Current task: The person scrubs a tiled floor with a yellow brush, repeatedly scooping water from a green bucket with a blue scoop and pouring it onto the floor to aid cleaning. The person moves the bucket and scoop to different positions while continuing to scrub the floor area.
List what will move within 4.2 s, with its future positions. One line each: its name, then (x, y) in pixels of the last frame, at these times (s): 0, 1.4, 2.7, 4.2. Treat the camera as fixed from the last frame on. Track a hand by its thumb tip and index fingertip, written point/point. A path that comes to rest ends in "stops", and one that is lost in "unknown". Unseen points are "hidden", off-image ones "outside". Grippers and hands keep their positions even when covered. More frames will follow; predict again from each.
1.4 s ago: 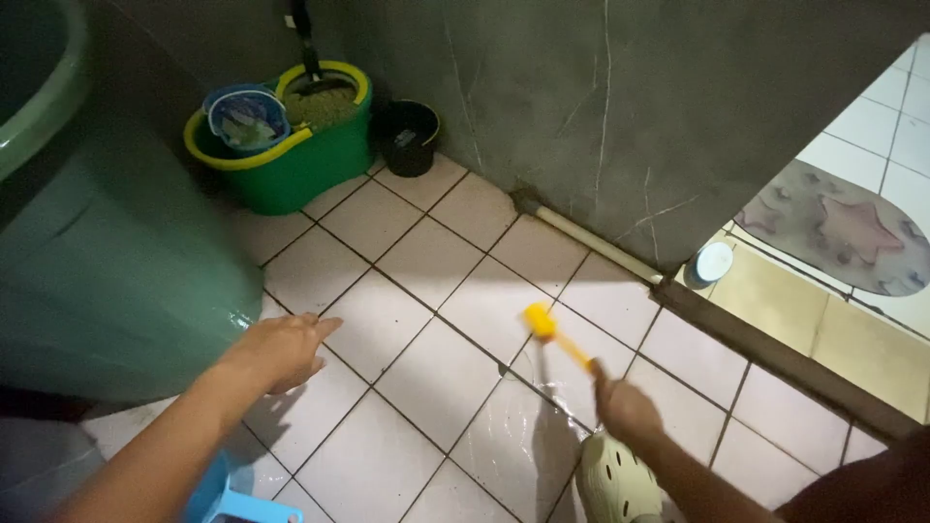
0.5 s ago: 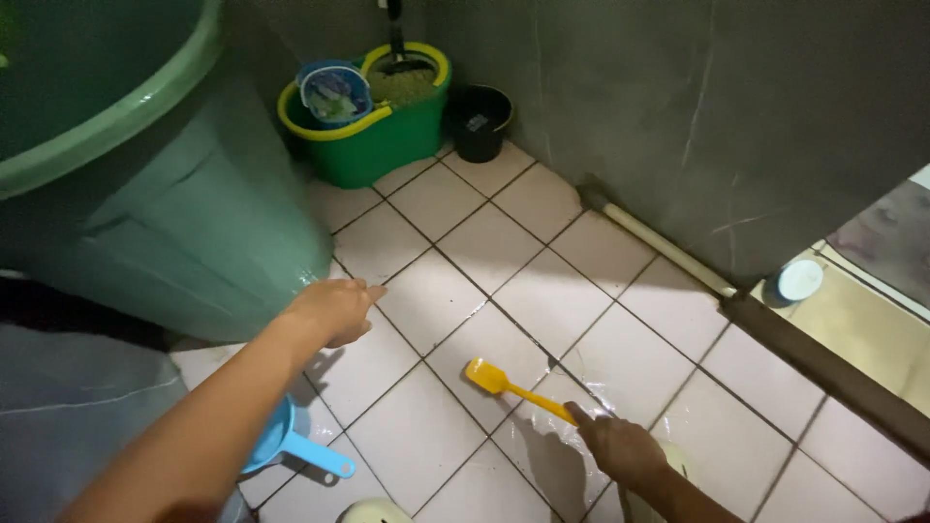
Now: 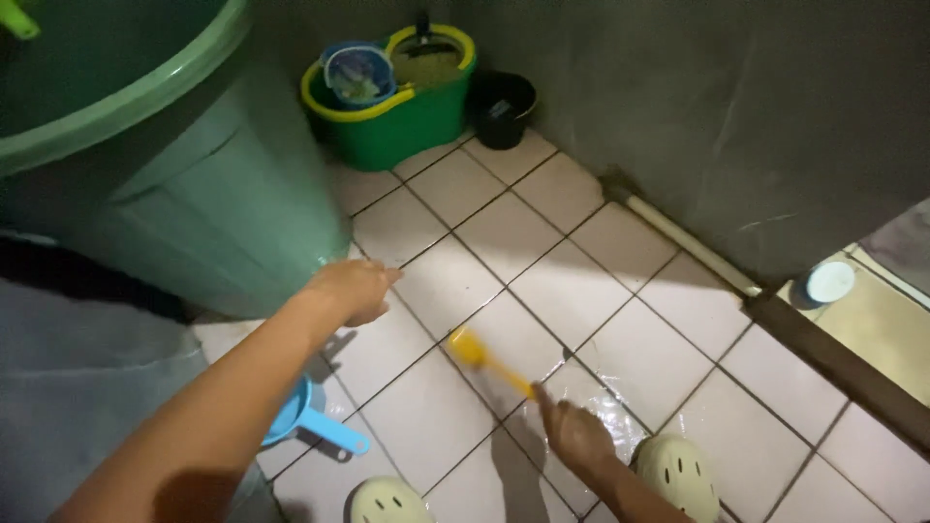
yellow scrub brush: (491, 365) (485, 396) (480, 352) (583, 384)
left hand: (382, 304)/(398, 273) (343, 319)/(361, 303) (364, 318)/(376, 298) (473, 293)/(493, 254)
right hand: (538, 392)/(548, 437) (532, 452)/(518, 412) (516, 373)/(524, 431) (627, 419)/(635, 479)

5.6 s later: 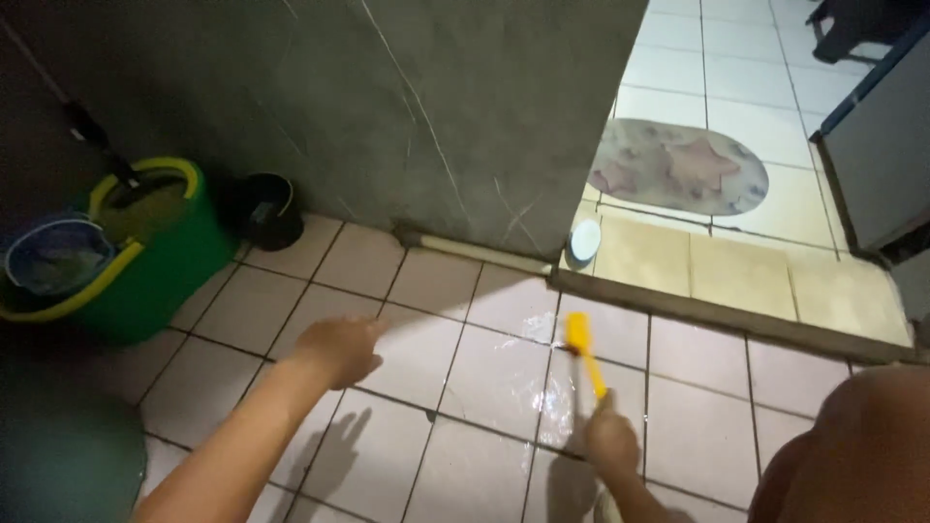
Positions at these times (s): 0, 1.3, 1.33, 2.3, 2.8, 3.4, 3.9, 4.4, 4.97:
yellow scrub brush: (587, 357) (548, 309) (548, 311) (558, 290) (542, 282) (555, 301) (436, 256) (473, 262) (482, 266)
left hand: (375, 358)/(382, 328) (367, 360)/(367, 344) (366, 359)/(367, 341) (342, 378)/(355, 348) (343, 380)/(350, 359) (347, 375)/(358, 341) (357, 371)/(372, 331) (346, 379)/(358, 338) (350, 371)/(367, 333)
right hand: (600, 406)/(605, 400) (564, 351)/(569, 336) (565, 350)/(569, 335) (596, 329)/(578, 303) (567, 311)/(566, 302) (586, 349)/(573, 316) (471, 280)/(456, 262) (534, 293)/(504, 272) (536, 296)/(516, 274)

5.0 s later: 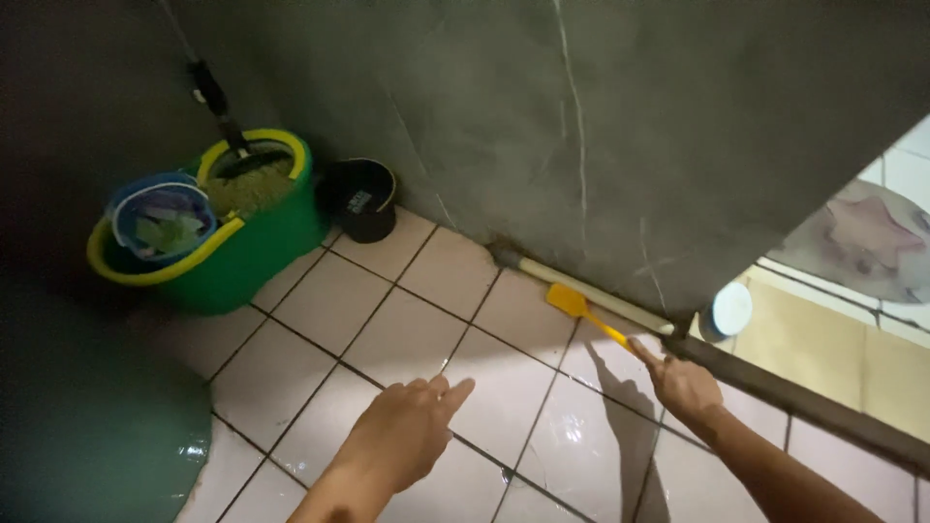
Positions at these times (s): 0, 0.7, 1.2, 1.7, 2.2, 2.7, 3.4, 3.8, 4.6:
yellow scrub brush: (590, 317) (477, 326) (519, 318) (527, 383) (590, 397) (603, 415) (534, 413) (486, 410) (474, 360)
left hand: (443, 429)/(466, 385) (412, 417)/(442, 395) (363, 434)/(390, 406) (363, 456)/(387, 422) (374, 442)/(412, 413) (378, 444)/(404, 407) (349, 451)/(370, 418) (320, 458)/(331, 414) outside/(306, 484)
right hand: (653, 370)/(630, 337) (526, 346)/(525, 338) (541, 347)/(549, 330) (577, 424)/(590, 424) (633, 447)/(638, 453) (643, 470)/(652, 478) (563, 465)/(580, 469) (533, 461)/(538, 431) (501, 397)/(515, 406)

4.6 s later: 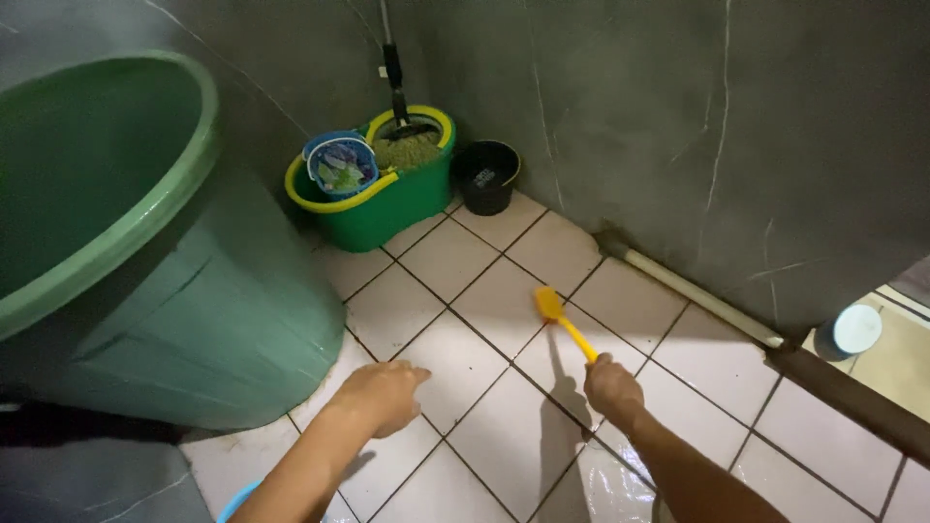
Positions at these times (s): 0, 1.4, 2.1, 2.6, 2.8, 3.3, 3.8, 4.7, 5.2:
yellow scrub brush: (567, 325) (421, 372) (378, 370) (367, 422) (400, 355) (430, 421) (425, 423) (311, 329) (342, 382)
large green water bucket: (160, 254) (160, 254) (160, 254) (160, 254) (160, 254) (160, 254) (160, 254) (76, 303) (35, 291)
left hand: (415, 403)/(426, 374) (351, 443)/(338, 439) (327, 455)/(314, 458) (303, 448)/(295, 447) (280, 453)/(276, 456) (229, 389)/(192, 368) (83, 361)/(61, 371) (27, 361)/(17, 381) outside
right hand: (588, 362)/(598, 376) (482, 380)/(483, 362) (419, 384)/(428, 371) (425, 436)/(426, 424) (439, 385)/(444, 365) (469, 442)/(482, 425) (457, 447)/(472, 447) (319, 367)/(325, 377) (369, 416)/(367, 420)

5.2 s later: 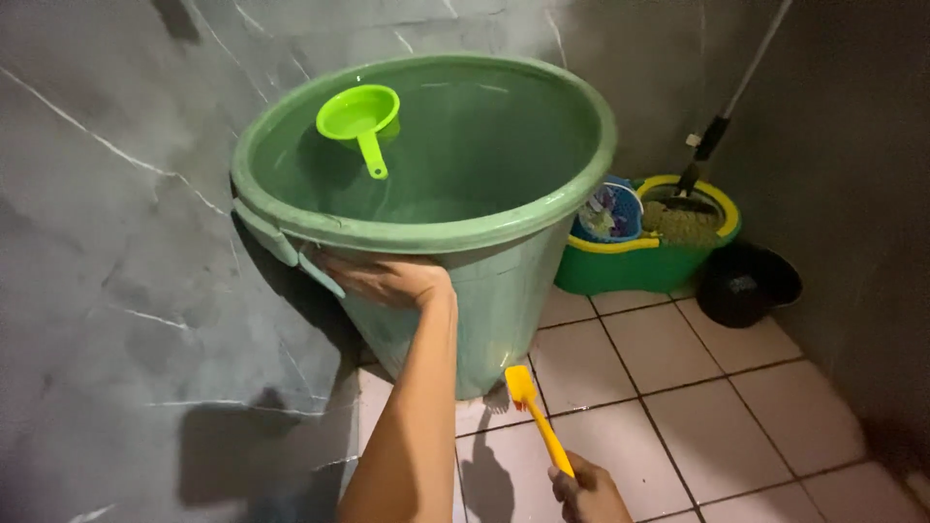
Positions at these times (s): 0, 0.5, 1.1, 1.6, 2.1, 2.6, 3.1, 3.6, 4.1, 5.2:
yellow scrub brush: (538, 417) (573, 470) (505, 434) (527, 449) (543, 453) (592, 429) (566, 421) (514, 429) (412, 401) (491, 446)
left hand: (356, 258)/(321, 265) (348, 260)/(313, 264) (357, 257)/(321, 270) (359, 266)/(323, 277) (365, 258)/(323, 270) (358, 311)/(327, 294) (373, 380)/(353, 373) (381, 390)/(371, 379) (371, 411)/(372, 408) (396, 391)/(399, 374)
right hand: (553, 470)/(544, 470) outside/(600, 506) (556, 485)/(544, 451) (575, 504)/(563, 471) (592, 506)/(585, 482) (617, 479)/(621, 460) (596, 467)/(600, 449) (578, 480)/(568, 466) (453, 430)/(459, 428) (549, 488)/(556, 480)

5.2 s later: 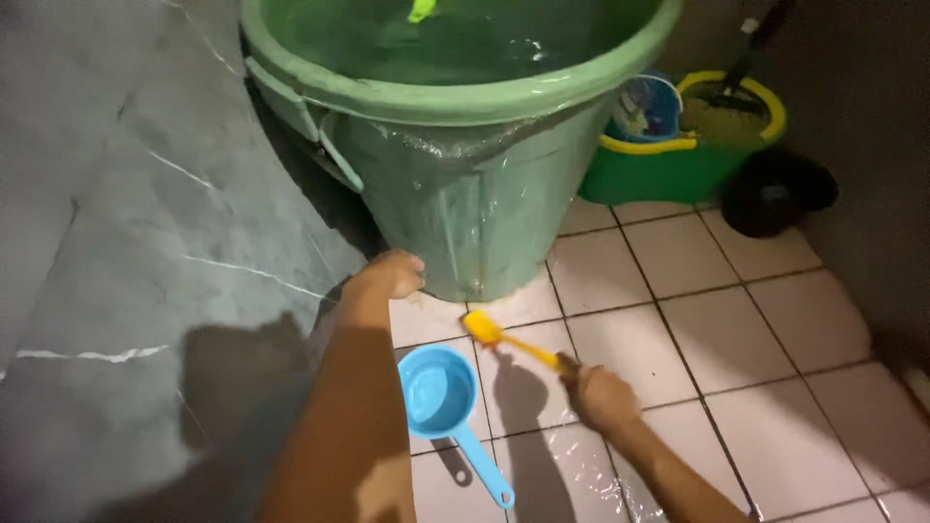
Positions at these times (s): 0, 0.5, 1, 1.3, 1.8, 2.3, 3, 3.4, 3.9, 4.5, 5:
yellow scrub brush: (510, 340) (595, 317) (543, 365) (632, 359) (648, 415) (618, 437) (623, 428) (631, 431) (640, 434) (679, 434) (770, 445)
blue water scoop: (443, 405) (443, 405) (443, 405) (443, 405) (443, 405) (443, 405) (432, 398) (481, 388) (539, 386) (575, 380) (606, 385)
left hand: (420, 283)/(421, 270) (443, 270)/(443, 255) (449, 266)/(446, 253) (461, 273)/(457, 259) (560, 252)/(554, 235) (538, 269)/(530, 268) (475, 420)/(466, 430) (503, 420)/(493, 425) (536, 428)/(521, 423) (566, 426)/(553, 437) (589, 438)/(578, 446)
right hand: (566, 376)/(572, 371) (616, 363)/(615, 366) (598, 409)/(602, 392) (663, 413)/(654, 401) (700, 477)/(696, 459) (667, 495)/(660, 480) (668, 489)/(663, 466) (670, 493)/(664, 471) (669, 495)/(668, 473) (727, 507)/(720, 502) (815, 513)/outside

